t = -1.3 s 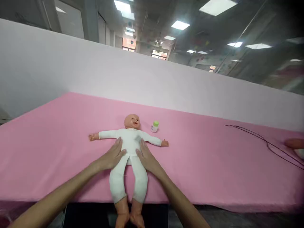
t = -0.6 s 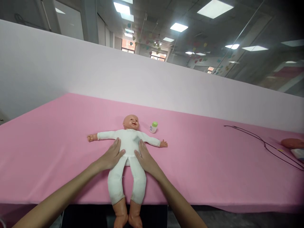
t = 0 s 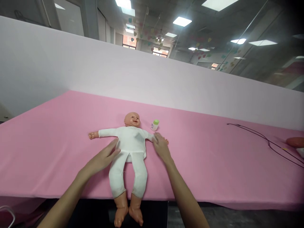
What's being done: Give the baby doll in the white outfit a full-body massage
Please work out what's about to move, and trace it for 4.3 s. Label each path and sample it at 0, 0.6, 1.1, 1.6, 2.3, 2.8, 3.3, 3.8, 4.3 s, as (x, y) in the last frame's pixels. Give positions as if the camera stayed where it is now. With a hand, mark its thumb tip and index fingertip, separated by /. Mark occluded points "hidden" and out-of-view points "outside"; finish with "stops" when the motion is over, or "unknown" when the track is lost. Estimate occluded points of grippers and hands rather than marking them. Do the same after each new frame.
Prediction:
left hand: (119, 149)/(119, 139) (118, 217)/(126, 207) (121, 137)/(124, 138) (95, 201)/(100, 193) (97, 202)/(102, 191) (122, 142)/(124, 140) (95, 200)/(97, 189) (114, 151)/(117, 147) (100, 172)/(103, 165)
right hand: (154, 136)/(154, 132) (166, 133)/(165, 137) (135, 134)/(135, 137) (163, 126)/(164, 132) (162, 128)/(165, 134) (140, 134)/(143, 139) (163, 128)/(165, 135) (148, 128)/(150, 133) (159, 125)/(160, 130)

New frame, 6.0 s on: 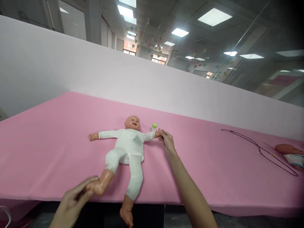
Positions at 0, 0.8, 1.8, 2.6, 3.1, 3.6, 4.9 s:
right hand: (158, 129)/(160, 134) (161, 136)/(162, 139) (158, 204)/(157, 188) (148, 209)/(146, 190) (141, 175)/(142, 164) (138, 158)/(138, 150) (143, 223)/(143, 201)

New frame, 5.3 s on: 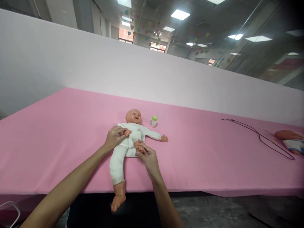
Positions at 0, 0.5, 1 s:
left hand: (129, 133)/(129, 132) (109, 119)/(106, 120) (114, 121)/(111, 121)
right hand: (136, 151)/(138, 143) (143, 197)/(143, 181) (141, 179)/(142, 168)

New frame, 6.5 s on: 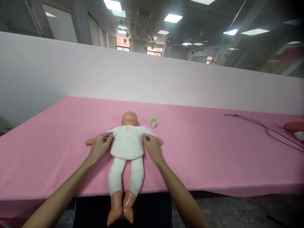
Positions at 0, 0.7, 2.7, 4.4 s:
left hand: (116, 135)/(117, 134) (118, 132)/(119, 127) (125, 127)/(128, 126) (125, 141)/(124, 147)

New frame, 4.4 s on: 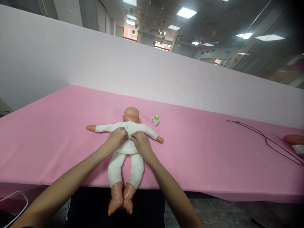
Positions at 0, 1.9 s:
left hand: (127, 137)/(125, 142) (127, 132)/(128, 136)

